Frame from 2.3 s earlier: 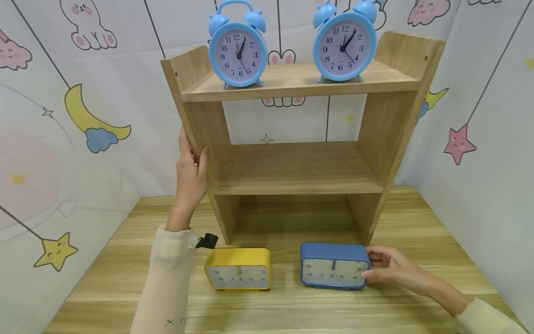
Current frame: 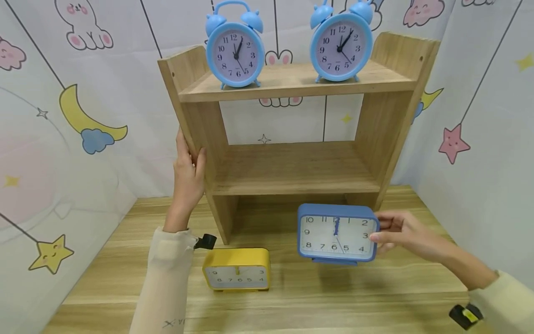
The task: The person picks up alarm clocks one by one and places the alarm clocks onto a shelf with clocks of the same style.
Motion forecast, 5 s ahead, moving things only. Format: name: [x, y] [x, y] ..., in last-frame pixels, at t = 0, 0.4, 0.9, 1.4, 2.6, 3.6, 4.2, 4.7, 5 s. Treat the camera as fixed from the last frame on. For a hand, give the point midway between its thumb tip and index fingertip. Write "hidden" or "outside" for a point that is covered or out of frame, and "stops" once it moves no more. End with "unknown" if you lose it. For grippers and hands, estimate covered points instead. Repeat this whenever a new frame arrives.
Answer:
blue rectangular alarm clock: [337, 234] [337, 223] [333, 209] [325, 195] [286, 169] [258, 160] [254, 161] stops
right hand: [360, 229] [361, 218] [356, 205] [349, 191] [310, 166] [281, 155] [276, 157] stops

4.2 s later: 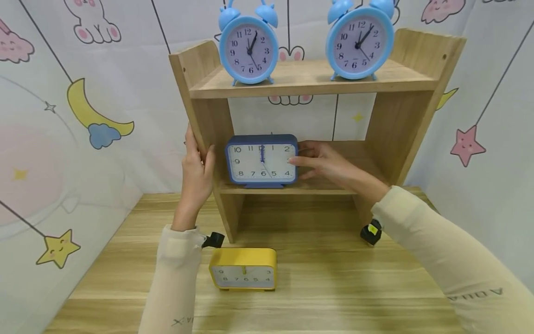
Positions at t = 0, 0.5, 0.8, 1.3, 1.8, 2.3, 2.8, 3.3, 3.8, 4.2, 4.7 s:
right hand: [285, 156] [283, 156] [283, 157] [285, 155] [312, 160] [325, 187] [328, 210] [323, 229] [309, 249] [301, 254] [281, 257]

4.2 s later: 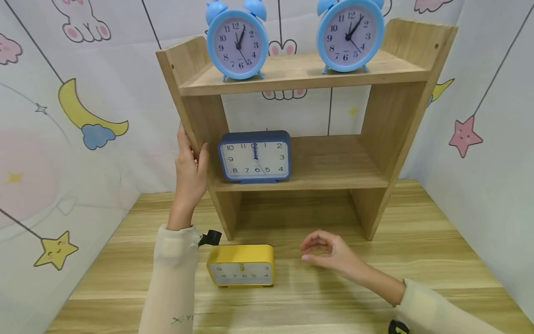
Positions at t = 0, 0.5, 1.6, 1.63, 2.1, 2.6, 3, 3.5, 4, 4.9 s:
yellow rectangular alarm clock: [241, 266] [241, 266] [241, 266] [241, 266] [241, 267] [245, 267] [256, 266] [263, 264] [275, 258] [299, 239]
right hand: [298, 250] [278, 253] [263, 256] [262, 256] [263, 256] [267, 254] [277, 252] [285, 250] [297, 241] [323, 225]

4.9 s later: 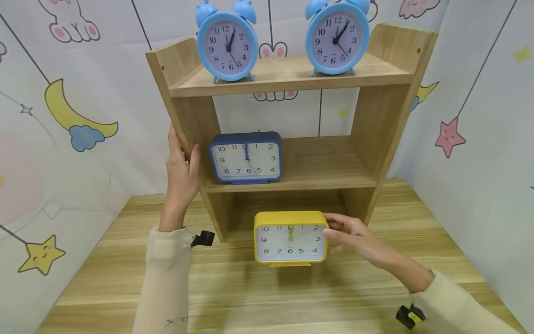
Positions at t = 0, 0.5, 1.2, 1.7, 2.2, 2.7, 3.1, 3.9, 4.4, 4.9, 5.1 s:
yellow rectangular alarm clock: [290, 238] [303, 225] [319, 196] [324, 184] [324, 173] [323, 167] [325, 162] [324, 157] stops
right hand: [313, 225] [327, 212] [344, 183] [350, 171] [348, 158] [345, 151] [345, 147] [349, 137] stops

